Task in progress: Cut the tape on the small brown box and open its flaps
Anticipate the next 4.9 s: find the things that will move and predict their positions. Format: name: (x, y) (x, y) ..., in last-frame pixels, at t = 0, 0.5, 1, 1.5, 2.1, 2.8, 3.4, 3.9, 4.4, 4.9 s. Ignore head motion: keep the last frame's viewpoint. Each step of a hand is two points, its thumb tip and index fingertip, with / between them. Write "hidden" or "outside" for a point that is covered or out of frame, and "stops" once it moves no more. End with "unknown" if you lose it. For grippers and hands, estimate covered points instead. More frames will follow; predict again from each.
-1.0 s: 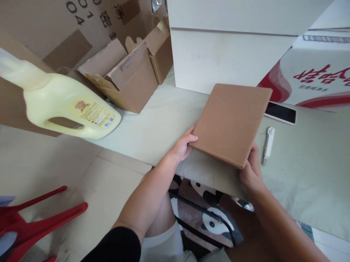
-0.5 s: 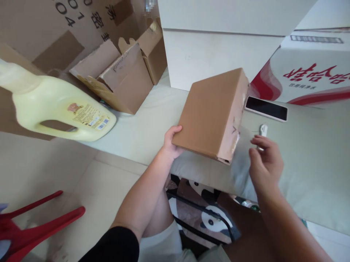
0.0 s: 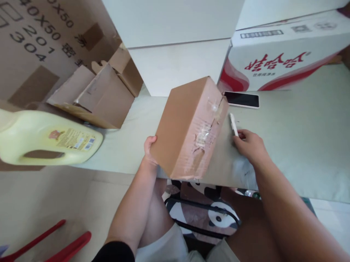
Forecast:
small brown cardboard box: (193, 128) (189, 131) (194, 136) (195, 132) (186, 114) (180, 112) (190, 115) (187, 125) stops
white utility knife: (235, 127) (312, 120) (317, 132) (282, 139) (250, 151) (278, 152) (242, 137) stops
right hand: (232, 139)/(232, 135) (260, 119)/(266, 120) (282, 114)/(265, 114) (250, 125)/(244, 112) (228, 141)/(217, 131) (248, 138)/(240, 139) (215, 145)/(210, 131) (215, 153)/(210, 135) (214, 156)/(206, 136) (212, 152)/(210, 139)

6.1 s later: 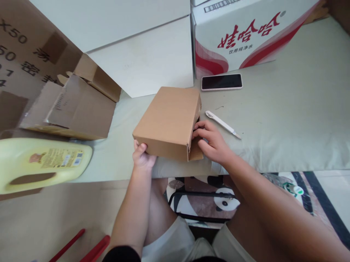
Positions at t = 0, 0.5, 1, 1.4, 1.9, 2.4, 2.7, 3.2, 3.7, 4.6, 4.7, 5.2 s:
left hand: (144, 144)/(144, 133) (146, 144)/(144, 132) (146, 144)/(144, 133) (147, 146)/(140, 129) (147, 146)/(142, 130) (149, 147)/(143, 133) stops

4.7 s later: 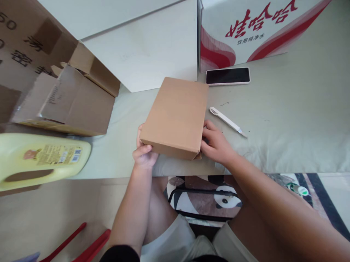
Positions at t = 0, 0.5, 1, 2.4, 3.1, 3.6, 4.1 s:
small brown cardboard box: (176, 116) (176, 116) (177, 116) (179, 113) (185, 105) (180, 109) (178, 108)
left hand: (151, 145)/(147, 129) (152, 145)/(147, 128) (153, 144)/(147, 127) (150, 131)/(148, 125) (162, 130)/(158, 129) (148, 129)/(155, 127) (143, 132)/(149, 132)
right hand: (198, 141)/(195, 144) (198, 141)/(196, 143) (198, 140)/(195, 141) (193, 149)/(188, 136) (202, 133)/(203, 122) (200, 139)/(200, 138) (207, 134)/(208, 132)

